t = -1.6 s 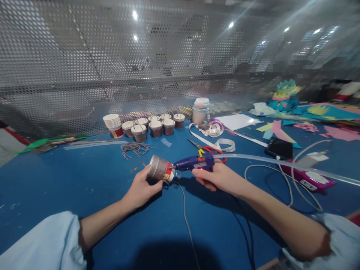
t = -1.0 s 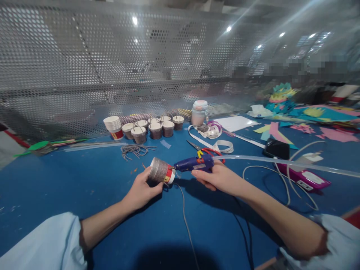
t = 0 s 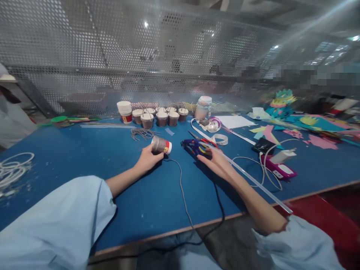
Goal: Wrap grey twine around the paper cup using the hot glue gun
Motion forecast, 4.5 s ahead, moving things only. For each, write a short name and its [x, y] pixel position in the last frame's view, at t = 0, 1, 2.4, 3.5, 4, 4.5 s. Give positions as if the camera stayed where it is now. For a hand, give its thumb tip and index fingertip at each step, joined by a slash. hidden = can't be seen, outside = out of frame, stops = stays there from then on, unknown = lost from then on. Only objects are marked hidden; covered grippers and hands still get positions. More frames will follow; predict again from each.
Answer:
paper cup wrapped in grey twine: [161, 146] [156, 145] [160, 154] stops
long strand of grey twine: [182, 189] [181, 193] [171, 174] [185, 193] stops
left hand: [164, 154]/[164, 148] [160, 152]/[159, 145] [161, 161]/[164, 157] [164, 161]/[163, 158] [165, 163]/[163, 160] [165, 163]/[164, 161]
right hand: [198, 156]/[202, 152] [163, 156]/[165, 152] [170, 167]/[168, 162] [171, 158]/[169, 159] stops

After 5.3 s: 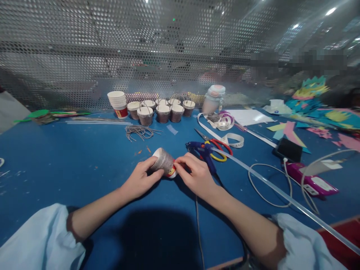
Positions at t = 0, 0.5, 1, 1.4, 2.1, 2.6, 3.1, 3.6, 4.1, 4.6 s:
paper cup wrapped in grey twine: [165, 163] [165, 164] [166, 165] [167, 163] [165, 158] [166, 160] [165, 162] [165, 161] [159, 154] [157, 153]
long strand of grey twine: [197, 214] [199, 214] [199, 213] [197, 212] [197, 211] [198, 211] [197, 213] [196, 212] [181, 209] [181, 209]
left hand: [163, 170]/[164, 172] [161, 168]/[161, 173] [161, 168]/[161, 173] [161, 169]/[164, 170] [164, 166]/[165, 166] [164, 167]/[164, 168] [165, 172]/[164, 171] [166, 174]/[164, 169] [163, 162]/[160, 157] [162, 160]/[158, 154]
right hand: [178, 164]/[174, 167] [178, 163]/[175, 166] [177, 163]/[175, 166] [178, 160]/[177, 164] [175, 168]/[172, 166] [176, 167]/[173, 170] [175, 168]/[174, 172] [176, 165]/[175, 168] [192, 181]/[180, 185] [188, 150]/[185, 156]

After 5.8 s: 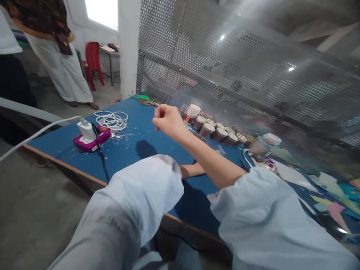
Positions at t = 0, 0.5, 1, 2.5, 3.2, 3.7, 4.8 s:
blue hot glue gun: [246, 178] [246, 178] [246, 178] [253, 184] [256, 185] [261, 184] [267, 184]
right hand: [154, 124]/[151, 118] [178, 129]/[177, 134] [266, 209]/[260, 208] [243, 185]/[249, 194] [244, 186]/[251, 195] [248, 186]/[253, 195] [251, 187]/[255, 197]

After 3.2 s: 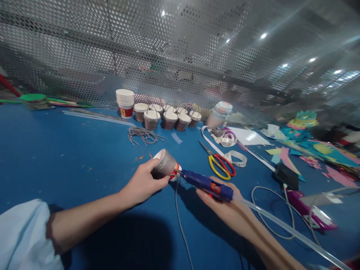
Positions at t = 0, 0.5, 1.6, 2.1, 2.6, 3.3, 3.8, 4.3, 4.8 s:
blue hot glue gun: [208, 184] [211, 184] [215, 186] [217, 184] [218, 184] [203, 165] stops
left hand: [169, 176]/[171, 170] [168, 178]/[172, 172] [169, 180]/[173, 173] [169, 183]/[175, 175] [170, 184]/[176, 176] [170, 180]/[172, 173] [167, 169]/[165, 164] [169, 171]/[166, 167] [168, 172]/[168, 167]
right hand: [197, 189]/[208, 197] [200, 187]/[209, 196] [204, 189]/[212, 198] [205, 187]/[213, 199] [206, 188]/[211, 197] [198, 165]/[194, 164] [204, 192]/[217, 205] [213, 169]/[201, 183] [194, 180]/[188, 182]

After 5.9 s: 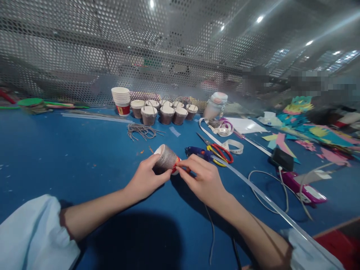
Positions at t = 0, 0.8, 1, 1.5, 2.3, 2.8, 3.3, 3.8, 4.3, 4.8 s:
paper cup wrapped in grey twine: [167, 159] [169, 161] [169, 162] [170, 162] [171, 164] [172, 165] [172, 162] [170, 160] stops
left hand: [171, 169]/[171, 164] [171, 172]/[173, 167] [171, 173]/[173, 167] [173, 173]/[175, 167] [172, 175]/[174, 170] [171, 172]/[170, 176] [169, 164]/[174, 170] [175, 168]/[175, 160] [175, 171]/[175, 159] [175, 171]/[176, 164]
right hand: [181, 166]/[176, 167] [183, 164]/[179, 167] [183, 164]/[179, 167] [183, 165]/[180, 168] [186, 164]/[182, 168] [185, 166]/[182, 170] [180, 169]/[183, 158] [176, 172]/[177, 154] [183, 167]/[178, 167] [181, 167]/[177, 169]

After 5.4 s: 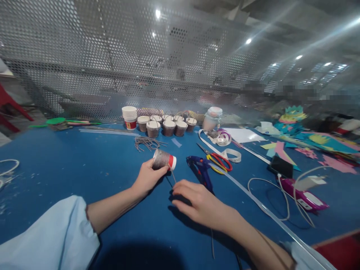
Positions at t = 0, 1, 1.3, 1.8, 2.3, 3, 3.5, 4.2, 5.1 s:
paper cup wrapped in grey twine: [164, 160] [166, 162] [166, 161] [166, 161] [167, 161] [167, 162] [167, 163] [168, 164] [171, 167]
blue hot glue gun: [200, 167] [202, 160] [200, 156] [197, 171] [196, 174] [195, 176] [196, 176] [198, 174] [205, 170]
long strand of grey twine: [188, 200] [198, 207] stops
left hand: [170, 167]/[169, 164] [171, 169]/[170, 166] [171, 168]/[170, 165] [172, 168]/[171, 165] [172, 171]/[173, 164] [172, 171]/[172, 165] [172, 172]/[172, 167] [172, 173]/[173, 170] [172, 177]/[174, 173]
right hand: [177, 200]/[173, 197] [197, 166]/[196, 168] [193, 164]/[193, 172] [191, 175]/[194, 185] [190, 178]/[197, 184] [190, 181]/[197, 187] [191, 181]/[197, 188] [192, 179]/[199, 185] [200, 175]/[206, 184]

